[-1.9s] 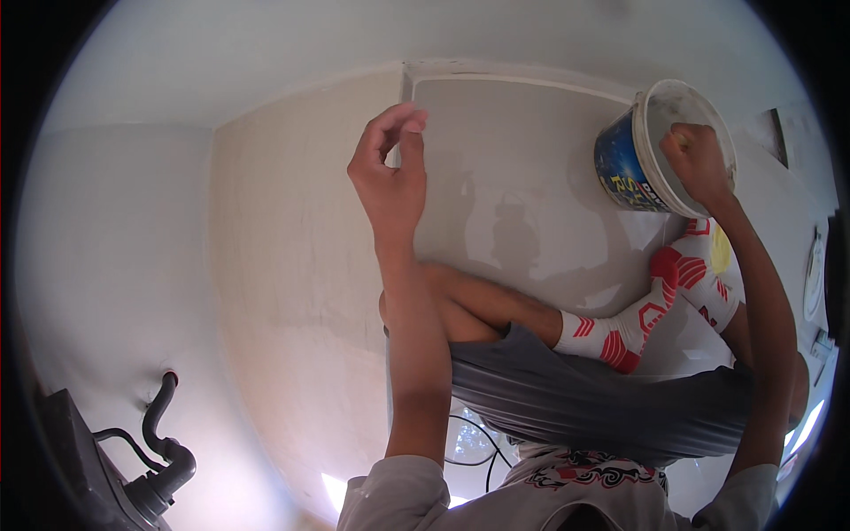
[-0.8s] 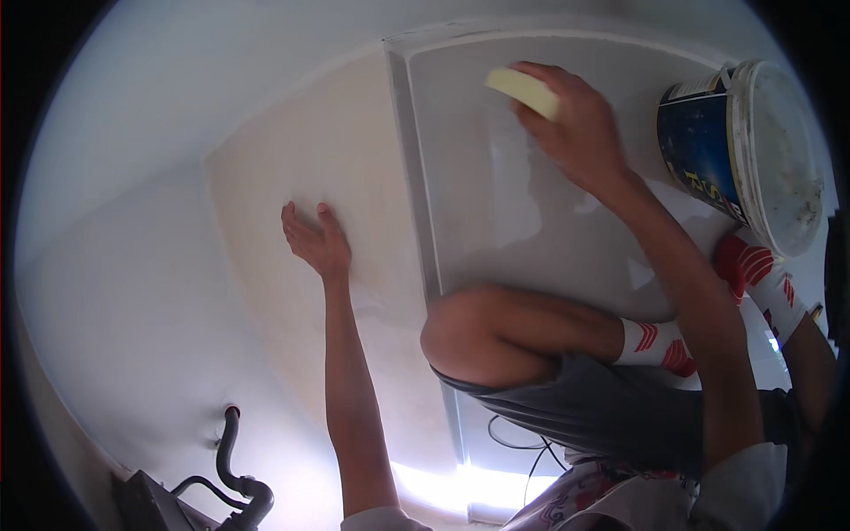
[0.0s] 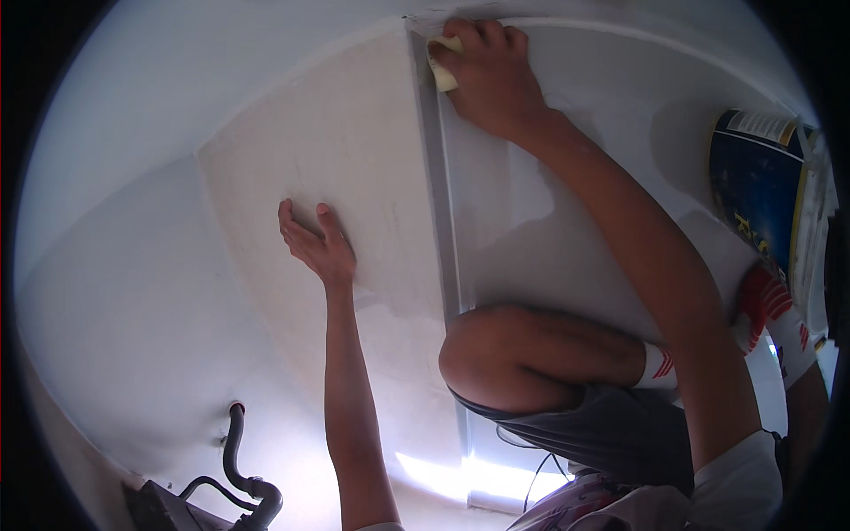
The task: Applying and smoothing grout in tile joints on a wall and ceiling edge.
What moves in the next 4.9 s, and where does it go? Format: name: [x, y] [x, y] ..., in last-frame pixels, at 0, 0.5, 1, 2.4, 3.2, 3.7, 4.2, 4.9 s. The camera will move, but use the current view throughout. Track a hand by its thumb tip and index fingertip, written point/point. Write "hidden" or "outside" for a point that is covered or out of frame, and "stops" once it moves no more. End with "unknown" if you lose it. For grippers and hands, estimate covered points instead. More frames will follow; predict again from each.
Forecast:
pale yellow sponge: [444, 64] [445, 63] [444, 49] [446, 41] [449, 48] [452, 47] [474, 145] [465, 195]
left hand: [321, 205]/[286, 202] [322, 204]/[286, 202] [325, 202]/[288, 199] [327, 201]/[292, 196] [328, 201]/[292, 197] [325, 202]/[290, 196] [400, 271]/[346, 256] unknown
right hand: [465, 76]/[434, 46] [464, 78]/[439, 44] [469, 65]/[428, 38] [473, 58]/[432, 35] [474, 66]/[436, 42] [472, 63]/[453, 40] [498, 165]/[466, 130] [485, 211]/[464, 185]

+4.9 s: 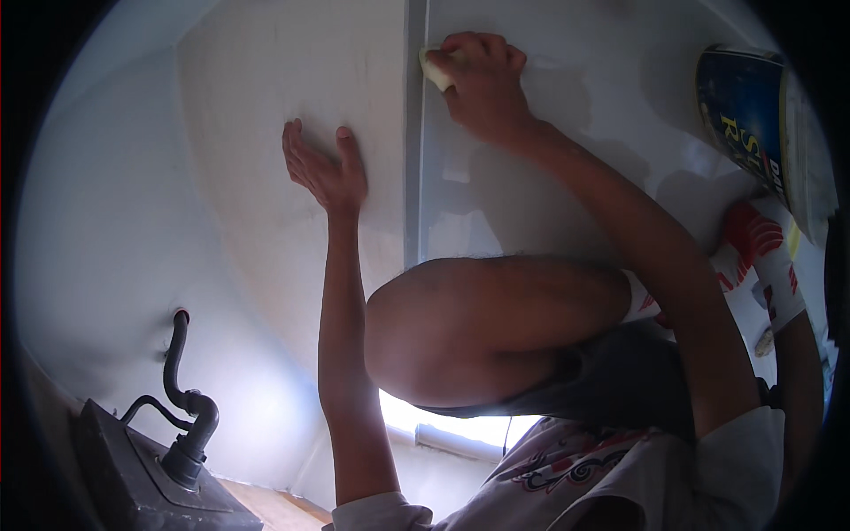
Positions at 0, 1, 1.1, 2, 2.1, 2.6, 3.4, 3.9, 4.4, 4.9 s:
pale yellow sponge: [437, 69] [431, 122] [430, 100] [451, 64] [446, 68] [415, 130] [418, 102] [443, 100] [423, 90] [415, 126]
right hand: [456, 88]/[438, 59] [448, 136]/[427, 115] [446, 120]/[427, 99] [452, 82]/[448, 48] [460, 84]/[450, 56] [428, 153]/[417, 130] [429, 125]/[415, 110] [458, 110]/[441, 91] [427, 101]/[419, 93] [427, 124]/[420, 116]

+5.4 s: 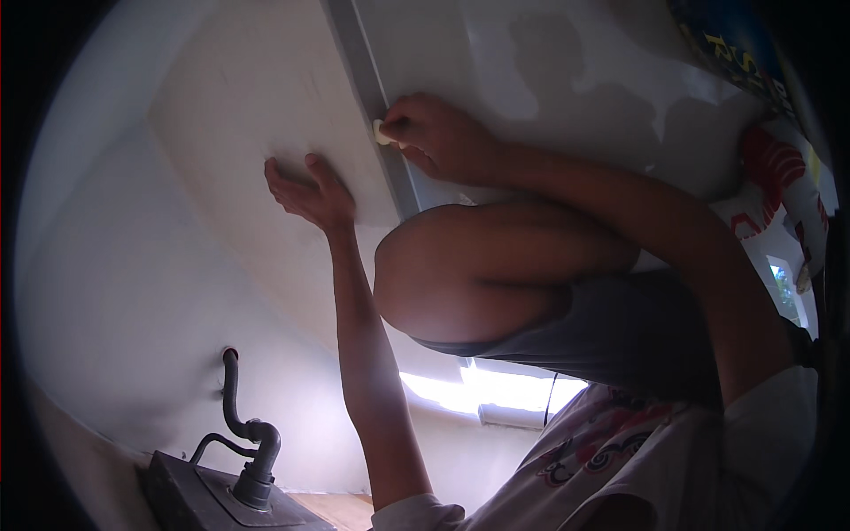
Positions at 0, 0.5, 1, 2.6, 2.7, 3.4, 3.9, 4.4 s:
pale yellow sponge: [384, 133] [373, 59] outside outside outside outside outside outside
left hand: [309, 154]/[269, 162] [308, 161]/[269, 167] [306, 148]/[267, 145] stops
right hand: [396, 140]/[387, 126] [394, 73]/[370, 53] outside outside outside outside outside outside

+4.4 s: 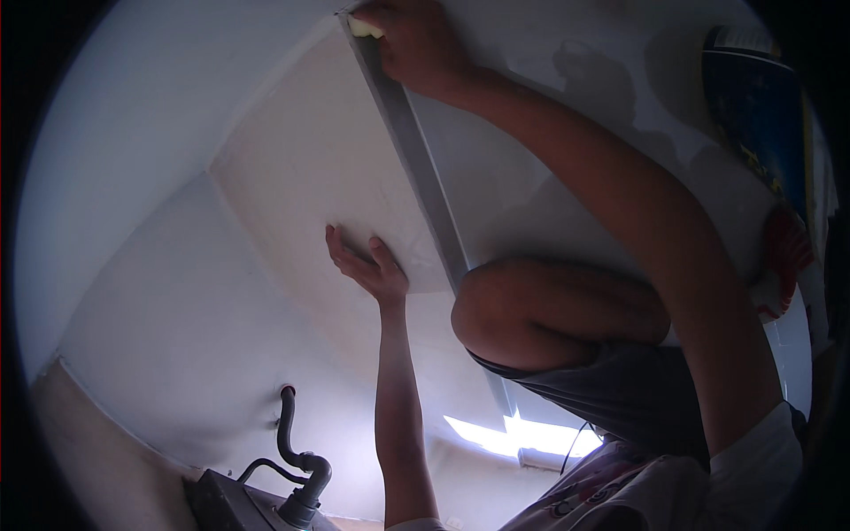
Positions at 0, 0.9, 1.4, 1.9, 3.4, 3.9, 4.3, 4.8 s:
pale yellow sponge: [365, 27] [376, 29] [390, 89] [421, 130] [424, 33] [416, 36] [393, 38] [405, 24]
right hand: [384, 37]/[364, 12] [401, 45]/[375, 21] [412, 96]/[380, 80] [447, 151]/[418, 134] [417, 33]/[402, 15] [406, 42]/[399, 34] [417, 23]/[393, 6] [410, 33]/[393, 13]

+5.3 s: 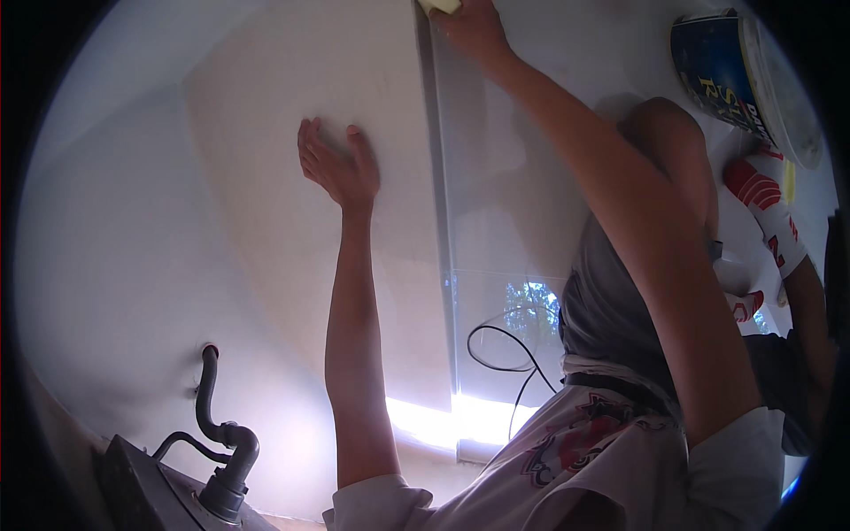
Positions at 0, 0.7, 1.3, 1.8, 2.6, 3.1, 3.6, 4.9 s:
pale yellow sponge: [441, 5] [464, 49] [428, 44] [436, 143] [442, 249] [447, 293] [462, 239] hidden
left hand: [354, 127]/[314, 120] [351, 125]/[311, 121] [355, 127]/[311, 121] [354, 123]/[312, 117] [352, 121]/[306, 117] [340, 120]/[302, 115] [341, 120]/[302, 116] [334, 116]/[301, 113]
right hand: [438, 14]/outside [473, 71]/[467, 34] [442, 59]/[421, 31] [453, 151]/[424, 122] [458, 253]/[429, 234] [467, 296]/[438, 286] [466, 255]/[458, 221] unknown

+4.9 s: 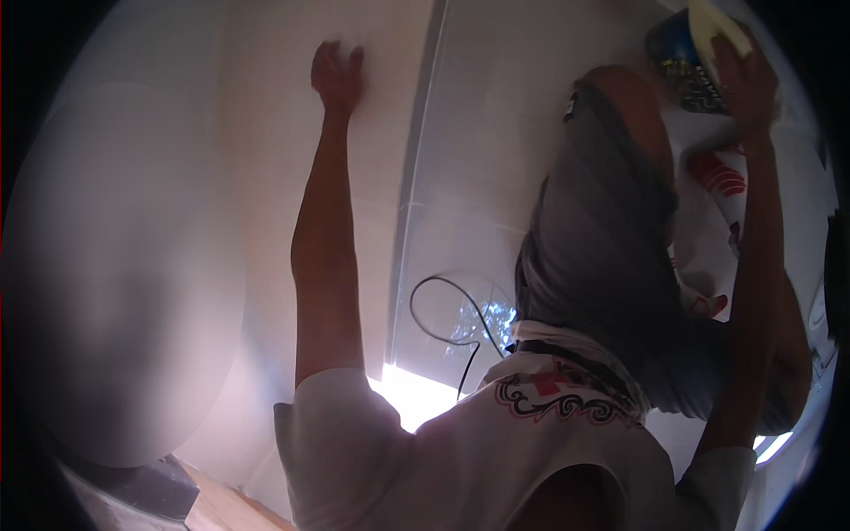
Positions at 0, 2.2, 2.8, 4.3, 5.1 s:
pale yellow sponge: [715, 32] hidden hidden outside [222, 61]
left hand: [355, 56]/[330, 49] [330, 250]/[305, 252] [335, 263]/[313, 259] [241, 223]/[248, 222] [246, 221]/[254, 220]
right hand: [696, 30]/[698, 10] [590, 188]/[578, 142] [451, 98]/[460, 59] unknown

